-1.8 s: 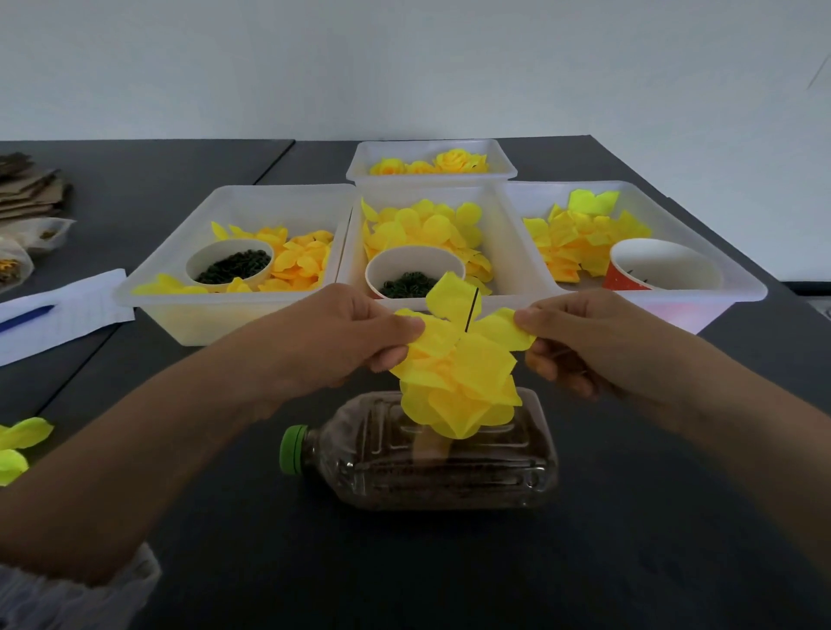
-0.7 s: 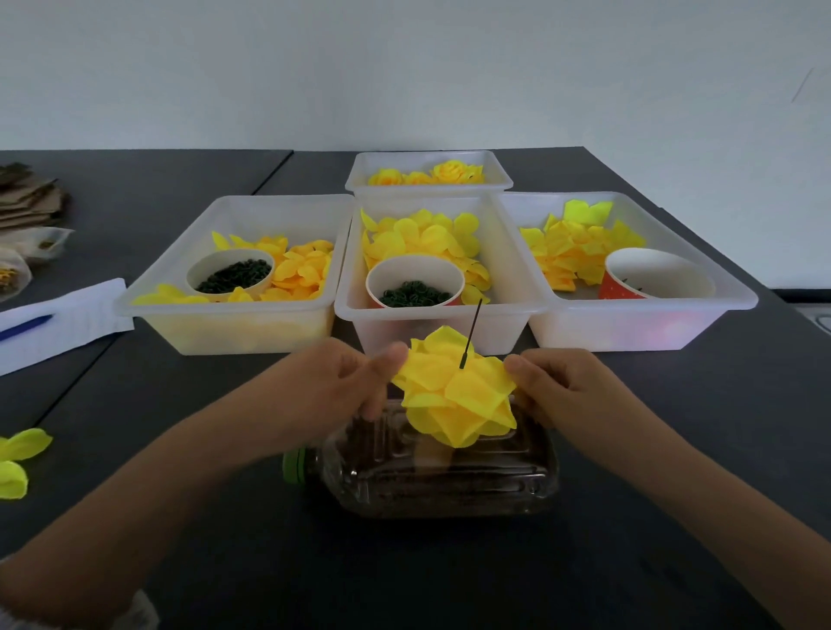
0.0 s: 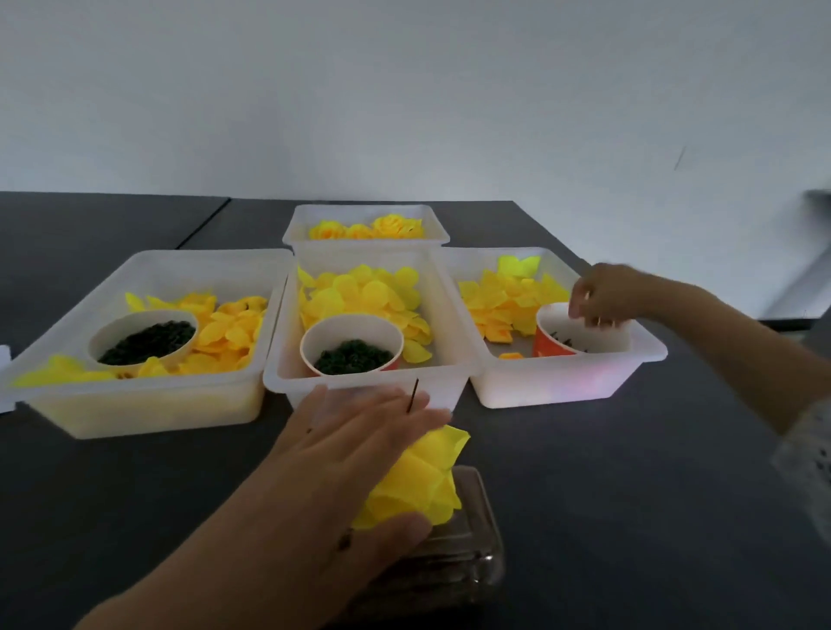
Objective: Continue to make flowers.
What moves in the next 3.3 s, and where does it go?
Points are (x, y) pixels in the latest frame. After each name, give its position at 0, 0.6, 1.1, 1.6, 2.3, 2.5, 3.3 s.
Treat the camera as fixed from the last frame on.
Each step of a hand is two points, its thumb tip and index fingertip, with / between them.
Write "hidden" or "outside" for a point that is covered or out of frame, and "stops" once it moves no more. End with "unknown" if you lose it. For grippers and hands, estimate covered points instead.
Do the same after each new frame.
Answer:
yellow fabric rose: (415, 477) (415, 477) (415, 477) (415, 477) (415, 477) (415, 477) (376, 499)
pointed yellow petal layer: (428, 451) (428, 451) (428, 451) (428, 451) (428, 451) (428, 451) (380, 485)
green star-shaped sepal: hidden hidden hidden (530, 287) (410, 391) (402, 420) (399, 459)
left hand: (434, 503)/(453, 416) (433, 515)/(428, 438) (434, 511)/(427, 442) (431, 515)/(430, 433) (428, 517)/(427, 433) (429, 517)/(430, 434) (311, 446)/(370, 435)
right hand: (579, 313)/(577, 320) (555, 332)/(571, 350) (570, 327)/(589, 330) (521, 289)/(541, 301) (399, 374)/(423, 408) (407, 376)/(419, 374) (382, 448)/(394, 452)

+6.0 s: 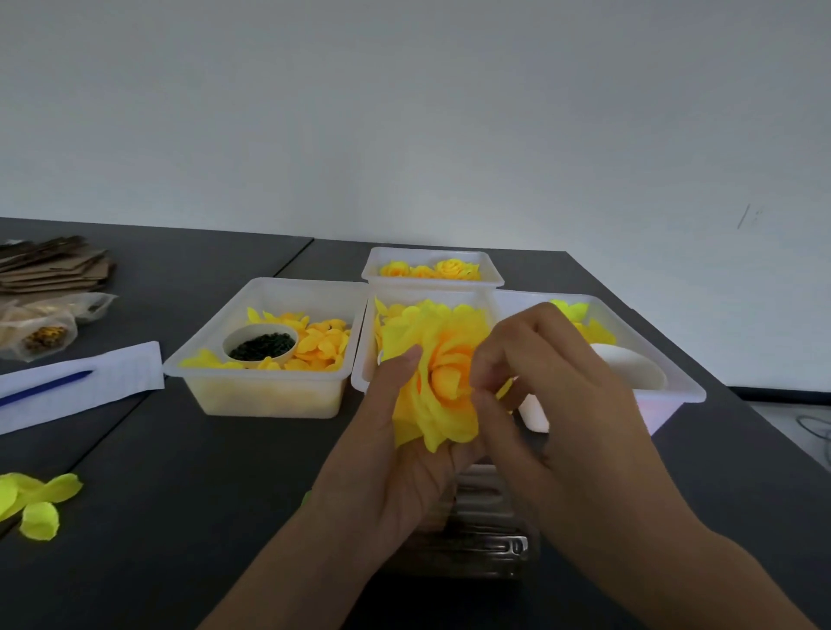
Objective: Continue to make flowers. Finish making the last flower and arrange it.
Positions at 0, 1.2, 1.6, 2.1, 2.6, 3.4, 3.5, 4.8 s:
yellow fabric rose: (439, 374) (496, 326) (493, 267) (452, 268) stops
right hand: (475, 395)/(469, 385) (474, 290)/(469, 304) (481, 248)/(476, 257) (503, 293)/(492, 299) (567, 482)/(545, 472) stops

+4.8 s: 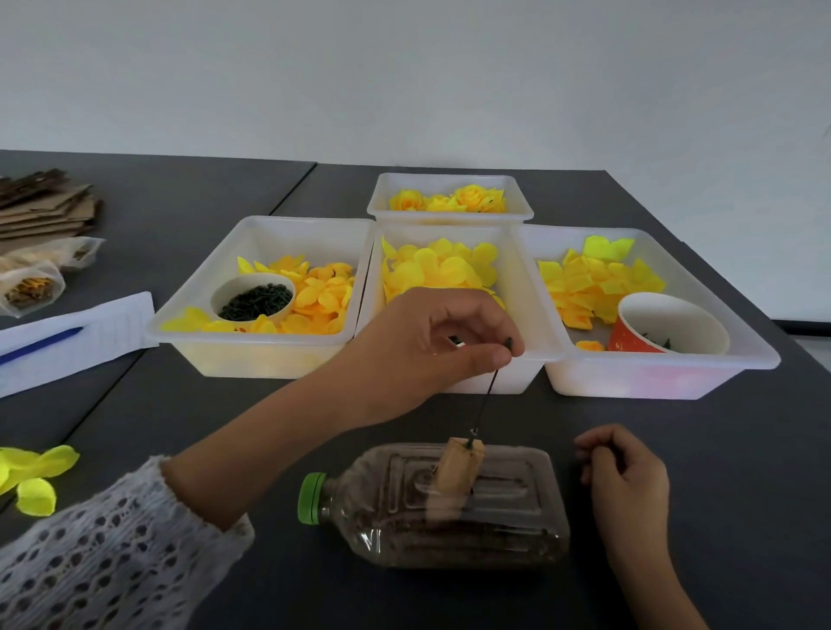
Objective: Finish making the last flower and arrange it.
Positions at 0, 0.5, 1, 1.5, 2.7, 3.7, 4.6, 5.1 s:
small dark green flower core pin: (508, 346) (479, 424) (475, 433) (475, 433) (475, 433) (475, 433) (475, 433) hidden
small yellow four-lobed petal layer: hidden hidden hidden hidden (517, 346) (515, 370) (505, 372) (474, 425)
left hand: (501, 350)/(508, 348) (478, 430)/(486, 428) (321, 284)/(332, 267) (316, 294)/(328, 277) (494, 337)/(491, 332) (503, 367)/(496, 327) (498, 356)/(477, 321) (459, 429)/(452, 392)
right hand: (600, 451)/(576, 446) (598, 452)/(574, 447) (598, 452)/(573, 447) (595, 447)/(573, 443) (646, 372)/(582, 397) (553, 330)/(506, 371) (528, 353)/(500, 348) (494, 401)/(489, 426)

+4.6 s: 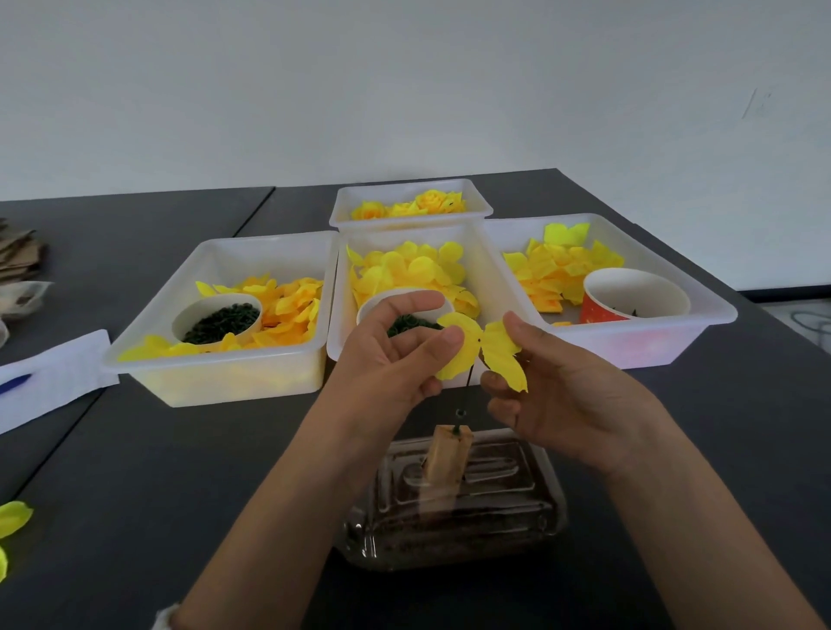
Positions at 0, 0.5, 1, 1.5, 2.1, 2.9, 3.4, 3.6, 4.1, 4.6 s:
small yellow four-lobed petal layer: (480, 347) (458, 407) (460, 424) (458, 426) (461, 429) (468, 429) stops
round green plastic petal support: hidden hidden hidden hidden hidden hidden (415, 271) (488, 321) (489, 328) (469, 348)
left hand: (471, 328)/(447, 302) (442, 412)/(433, 380) (501, 393)/(509, 374) (493, 427)/(511, 430) (515, 447)/(496, 435) (505, 437)/(480, 423) (506, 434)/(481, 417) (507, 436)/(484, 417) (505, 434)/(479, 427) (505, 436)/(479, 426)
right hand: (500, 324)/(473, 326) (474, 380)/(474, 408) (507, 343)/(514, 354) (460, 275)/(456, 283) (391, 274)/(385, 290) (386, 332)/(385, 330) (405, 279)/(413, 277) (477, 311)/(488, 312) (473, 311)/(488, 316) (452, 334)/(469, 340)

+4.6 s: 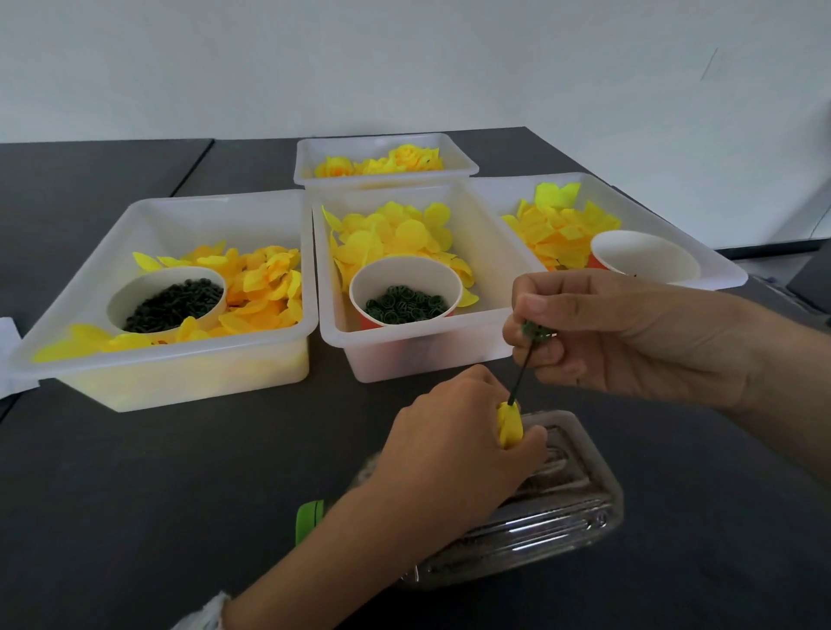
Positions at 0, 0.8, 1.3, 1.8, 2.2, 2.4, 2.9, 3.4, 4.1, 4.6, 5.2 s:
small yellow four-lobed petal layer: (509, 423) (509, 423) (500, 424) (504, 426) (502, 423) (494, 420) (515, 444) (515, 444) (515, 444) hidden hidden
round green plastic petal support: (538, 330) (510, 401) (505, 407) (505, 410) (505, 410) (505, 410) (505, 410) hidden hidden hidden hidden
rounded yellow four-lobed petal layer: hidden hidden hidden hidden (439, 217) (483, 177) (581, 289) (601, 349) (550, 391) (549, 435) (549, 435)
left hand: (550, 424)/(514, 413) (547, 424)/(519, 402) (557, 444)/(527, 418) (548, 446)/(513, 406) (562, 442)/(519, 405) (569, 414)/(528, 362) (515, 252)/(515, 226) (498, 327)/(483, 286) (471, 386)/(461, 362) (438, 341)/(427, 334) (388, 305)/(397, 302)
right hand: (517, 313)/(538, 320) (496, 390)/(506, 390) (487, 415)/(501, 415) (457, 256)/(452, 248) (458, 214)/(456, 219) (485, 185)/(485, 204) (551, 300)/(524, 328) (605, 342)/(570, 354) (549, 368)/(567, 398) (517, 214)/(517, 241) (449, 254)/(445, 250)

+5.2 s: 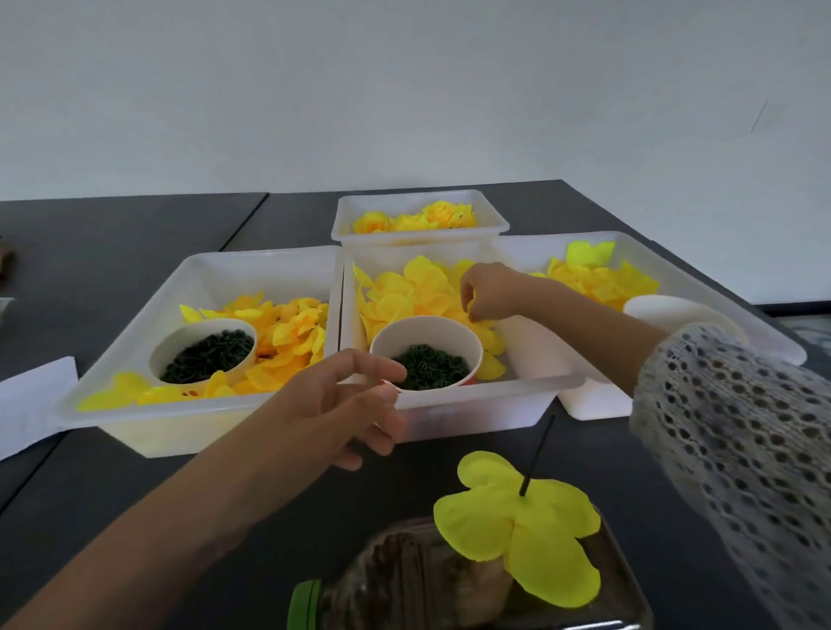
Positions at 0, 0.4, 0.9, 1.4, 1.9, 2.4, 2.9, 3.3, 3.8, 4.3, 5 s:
rounded yellow four-lobed petal layer: (457, 292) (505, 271) (500, 278) (584, 402) (559, 448) (549, 471) (520, 511) (560, 539) stops
left hand: (395, 386)/(409, 375) (417, 361)/(425, 323) (468, 294)/(482, 314) (532, 433)/(493, 325) (526, 510)/(507, 499) (515, 509)/(534, 508) (484, 560)/(518, 572) (489, 457)/(494, 436) (576, 481)/(581, 495) (576, 489)/(588, 497) (483, 337)/(516, 355)
right hand: (474, 313)/(471, 308) (515, 258)/(507, 225) (535, 268)/(526, 316) (569, 333)/(597, 369) (545, 364)/(557, 412) (531, 388)/(545, 430) (496, 447)/(525, 479) (604, 344)/(602, 381) (635, 249)/(624, 264) (587, 290)/(554, 266) (572, 219)/(556, 220)

